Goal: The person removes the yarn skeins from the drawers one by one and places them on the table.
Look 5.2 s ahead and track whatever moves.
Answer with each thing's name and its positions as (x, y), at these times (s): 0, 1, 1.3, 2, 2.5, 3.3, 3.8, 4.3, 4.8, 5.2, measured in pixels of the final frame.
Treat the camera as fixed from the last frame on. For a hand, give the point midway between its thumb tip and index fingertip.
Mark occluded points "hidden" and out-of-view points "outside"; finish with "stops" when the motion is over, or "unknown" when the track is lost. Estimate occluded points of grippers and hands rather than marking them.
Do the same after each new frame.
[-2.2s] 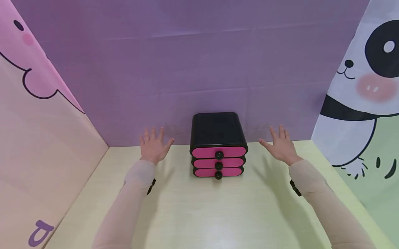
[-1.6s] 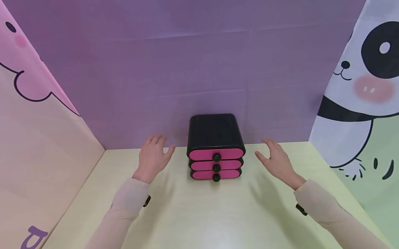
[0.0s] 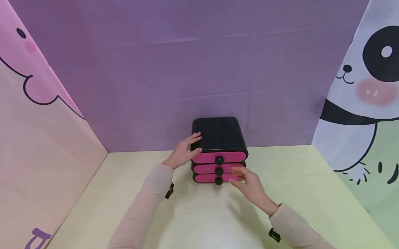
pink top drawer with black knob: (219, 158) (219, 158) (219, 158) (219, 158) (220, 158) (220, 167) (220, 171) (221, 176) (221, 179) (221, 179)
right hand: (224, 173) (214, 160) (211, 159) (210, 160) (211, 161) (210, 171) (211, 176) (211, 180) (212, 184) (212, 184)

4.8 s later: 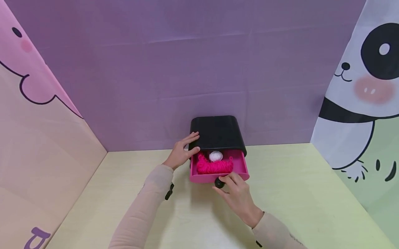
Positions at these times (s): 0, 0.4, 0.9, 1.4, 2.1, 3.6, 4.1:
right hand: (210, 183) (210, 183) (210, 184) (215, 178) (212, 164) (209, 165) (212, 164)

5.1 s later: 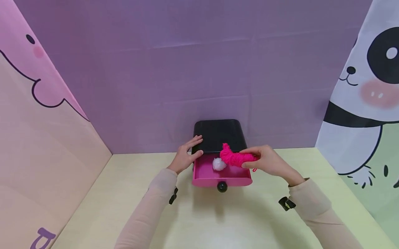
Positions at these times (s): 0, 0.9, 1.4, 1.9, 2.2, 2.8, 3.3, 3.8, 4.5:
bright pink yarn skein: (236, 158) (262, 152) (271, 155) (275, 158) (275, 160) (276, 163) (278, 166) (278, 170) (278, 171)
right hand: (234, 159) (258, 152) (266, 154) (269, 158) (269, 159) (270, 164) (271, 167) (272, 172) (273, 171)

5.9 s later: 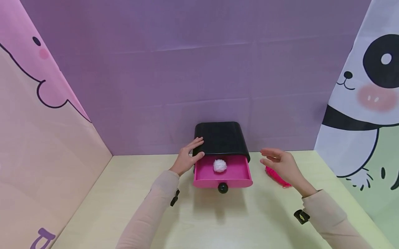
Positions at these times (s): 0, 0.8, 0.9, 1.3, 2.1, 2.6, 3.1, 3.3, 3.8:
small white yarn ball: (219, 165) (219, 165) (219, 165) (220, 166) (220, 168) (221, 167) (227, 166) (233, 165) (248, 164)
right hand: (254, 154) (220, 163) (218, 163) (212, 165) (210, 166) (212, 166) (218, 165) (224, 164) (239, 162)

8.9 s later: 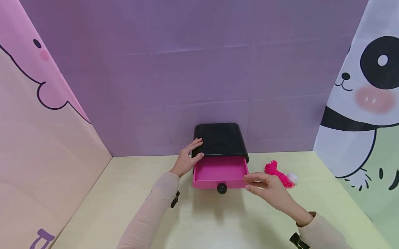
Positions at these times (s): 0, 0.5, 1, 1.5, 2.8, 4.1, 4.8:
pink top drawer with black knob: (222, 184) (222, 184) (221, 183) (221, 182) (221, 164) stops
right hand: (237, 181) (223, 190) (215, 191) (216, 188) (214, 167) stops

